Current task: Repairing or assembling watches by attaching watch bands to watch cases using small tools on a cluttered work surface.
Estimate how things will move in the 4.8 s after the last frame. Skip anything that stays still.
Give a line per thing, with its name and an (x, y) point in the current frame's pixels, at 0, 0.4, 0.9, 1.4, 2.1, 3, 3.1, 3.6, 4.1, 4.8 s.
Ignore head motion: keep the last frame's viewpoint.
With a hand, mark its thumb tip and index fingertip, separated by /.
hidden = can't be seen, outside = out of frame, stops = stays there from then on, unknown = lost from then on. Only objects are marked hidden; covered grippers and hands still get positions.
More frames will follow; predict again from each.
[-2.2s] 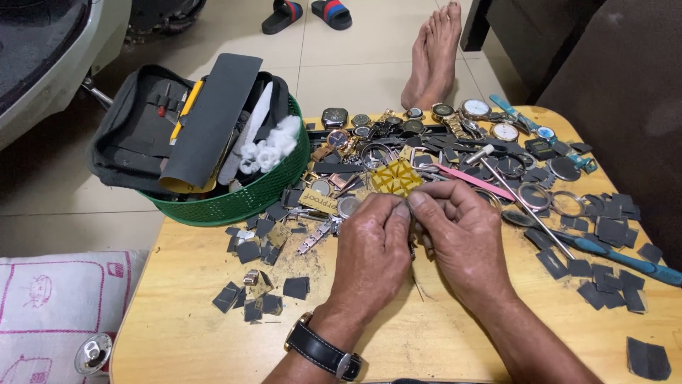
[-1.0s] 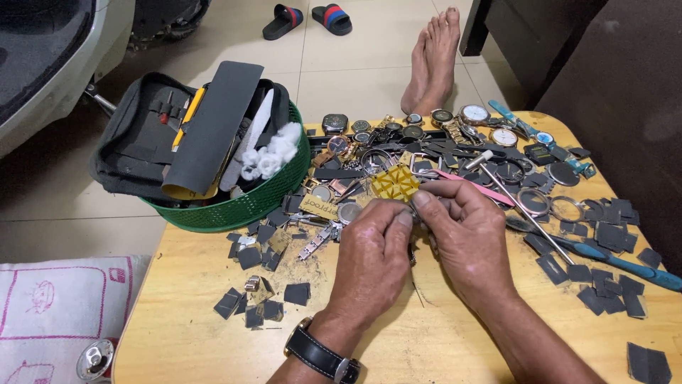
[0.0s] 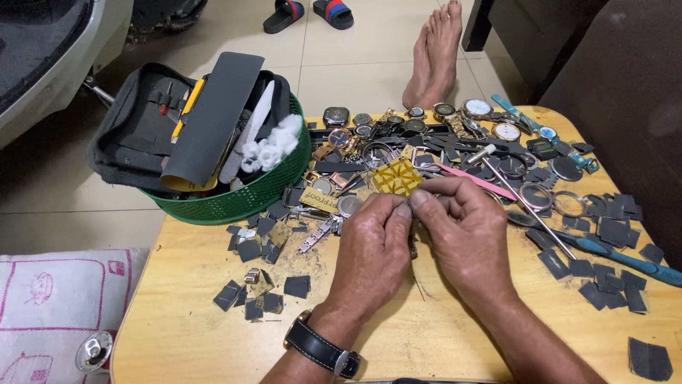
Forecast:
silver metal-band wristwatch: (412, 226) (413, 225) (418, 221) (415, 215) (412, 216) (406, 212) (405, 211) (412, 220) (413, 212) (417, 213)
small dark sandpaper piece: (412, 204) (414, 201) (425, 196) (419, 199) (417, 202) (407, 202) (410, 200) (411, 200) (417, 193) (421, 197)
left hand: (408, 212)/(418, 218) (411, 215)/(418, 222) (417, 210)/(419, 222) (396, 210)/(418, 213) (402, 212)/(416, 220) (389, 204)/(414, 214) (389, 206)/(413, 218) (397, 203)/(416, 205) (400, 205)/(421, 208) (404, 204)/(425, 216)
right hand: (416, 204)/(421, 188) (421, 199)/(421, 184) (431, 193)/(432, 178) (424, 188)/(424, 184) (423, 201)/(421, 182) (416, 194)/(404, 203) (418, 193)/(409, 206) (417, 188)/(415, 184) (422, 180)/(418, 183) (428, 184)/(424, 183)

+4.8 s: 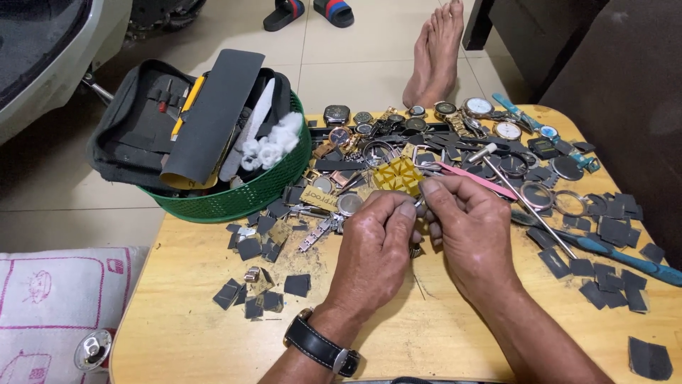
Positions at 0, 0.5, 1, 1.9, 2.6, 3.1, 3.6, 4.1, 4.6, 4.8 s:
silver metal-band wristwatch: (418, 211) (417, 214) (421, 217) (424, 211) (420, 210) (389, 223) (400, 220) (410, 218) (420, 215) (417, 215)
small dark sandpaper piece: (422, 195) (421, 194) (421, 196) (420, 192) (422, 192) (411, 206) (451, 207) (453, 202) (426, 212) (423, 210)
left hand: (405, 203)/(425, 215) (403, 205)/(426, 215) (415, 211)/(417, 228) (418, 214)/(421, 222) (400, 212)/(420, 216) (360, 191)/(375, 190) (405, 217)/(416, 226) (412, 228)/(420, 232) (415, 223)/(422, 235) (409, 220)/(419, 232)
right hand: (429, 182)/(425, 182) (426, 180)/(421, 182) (427, 191)/(420, 195) (428, 189)/(420, 188) (426, 176)/(423, 175) (421, 188)/(419, 180) (455, 195)/(446, 184) (462, 189)/(456, 187) (428, 205)/(422, 198) (427, 205)/(419, 199)

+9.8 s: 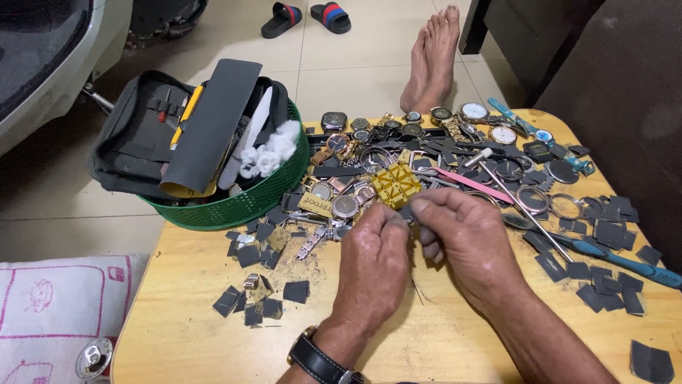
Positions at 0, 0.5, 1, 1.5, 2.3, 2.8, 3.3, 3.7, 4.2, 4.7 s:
right hand: (421, 210)/(412, 203) (414, 216)/(405, 212) (411, 211)/(404, 210) (408, 213)/(400, 211) (408, 212)/(399, 210) (410, 211)/(403, 206) stops

